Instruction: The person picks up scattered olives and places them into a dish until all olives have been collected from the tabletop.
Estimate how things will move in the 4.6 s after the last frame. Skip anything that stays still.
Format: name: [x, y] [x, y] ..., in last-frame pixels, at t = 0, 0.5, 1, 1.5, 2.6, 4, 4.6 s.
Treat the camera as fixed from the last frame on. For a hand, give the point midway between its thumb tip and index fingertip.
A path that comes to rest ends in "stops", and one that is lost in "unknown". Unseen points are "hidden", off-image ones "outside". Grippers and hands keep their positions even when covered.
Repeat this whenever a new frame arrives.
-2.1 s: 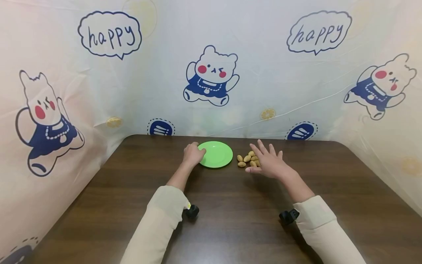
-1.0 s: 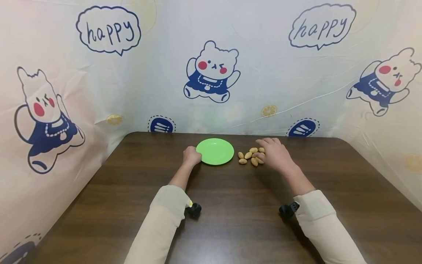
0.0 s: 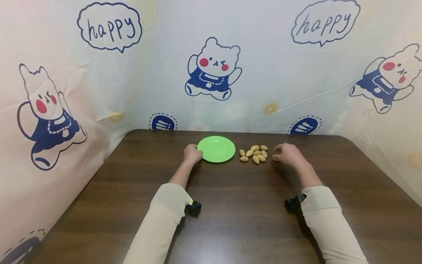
tan olive: [275, 158] [276, 158] [276, 158] [275, 156] [254, 148] [221, 146] [210, 148]
right hand: [268, 154] [271, 158] [271, 159] [270, 158] [250, 149] [215, 147] [205, 149]

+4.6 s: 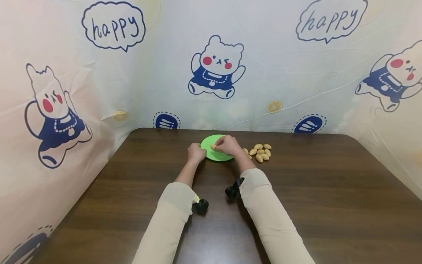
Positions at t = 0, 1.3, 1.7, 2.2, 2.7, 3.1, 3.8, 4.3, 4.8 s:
right hand: [208, 147] [210, 147] [218, 141] [234, 139] [248, 139] [258, 138] [262, 144] stops

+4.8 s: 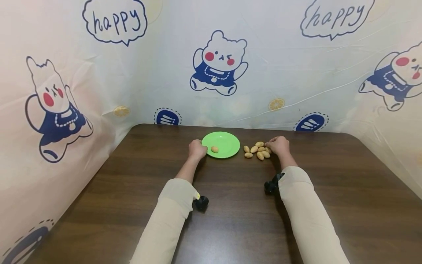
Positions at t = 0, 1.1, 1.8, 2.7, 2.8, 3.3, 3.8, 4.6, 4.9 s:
tan olive: [268, 144] [268, 142] [263, 136] [249, 137] [246, 137] [236, 140] [229, 144] [223, 150] [223, 151]
right hand: [262, 144] [263, 140] [258, 135] [243, 135] [240, 135] [229, 138] [222, 142] [216, 149] [216, 150]

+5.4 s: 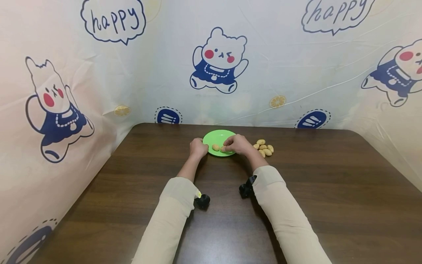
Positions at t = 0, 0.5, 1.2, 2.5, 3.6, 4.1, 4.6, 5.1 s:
right hand: [217, 148] [220, 145] [244, 133] [255, 141] [253, 142] [253, 140] [251, 138] [248, 137]

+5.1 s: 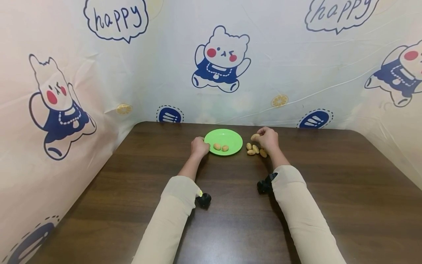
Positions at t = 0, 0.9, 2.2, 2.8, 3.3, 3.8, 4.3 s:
tan olive: [255, 137] [241, 139] [233, 143] stops
right hand: [249, 136] [236, 137] [227, 142] [227, 142] [228, 142] [230, 142] [242, 140]

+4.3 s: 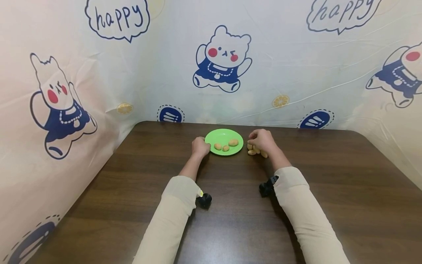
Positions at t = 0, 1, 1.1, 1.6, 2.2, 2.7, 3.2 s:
tan olive: [273, 149] [273, 149] [273, 149] [273, 149] [274, 148] [270, 144] [263, 141]
right hand: [243, 140] [266, 145] [266, 146] [267, 147] [267, 147] [264, 144] [258, 142]

